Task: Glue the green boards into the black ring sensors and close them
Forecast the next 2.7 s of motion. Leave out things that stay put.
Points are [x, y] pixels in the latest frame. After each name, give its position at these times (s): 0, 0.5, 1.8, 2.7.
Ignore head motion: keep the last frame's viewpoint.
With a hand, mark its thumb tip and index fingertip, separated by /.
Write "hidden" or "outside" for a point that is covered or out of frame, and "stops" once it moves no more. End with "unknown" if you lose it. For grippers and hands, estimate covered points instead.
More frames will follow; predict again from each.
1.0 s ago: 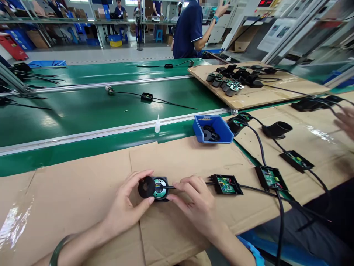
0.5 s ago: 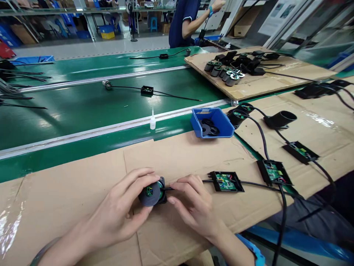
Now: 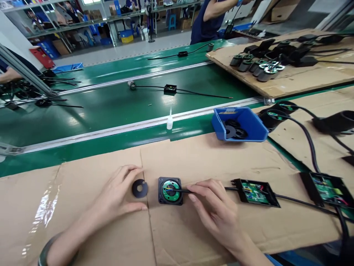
black ring cover: [139, 188] [167, 190] [173, 189] [176, 195]
square black sensor housing with green board and cable: [170, 191] [172, 190] [176, 186] [180, 193]
left hand: [144, 201]/[145, 172] [165, 194]/[175, 182] [169, 199]/[179, 196] [172, 199]/[186, 200]
right hand: [194, 192]/[187, 190] [195, 190]/[190, 190] [195, 194]/[191, 192] [183, 208]/[183, 178]

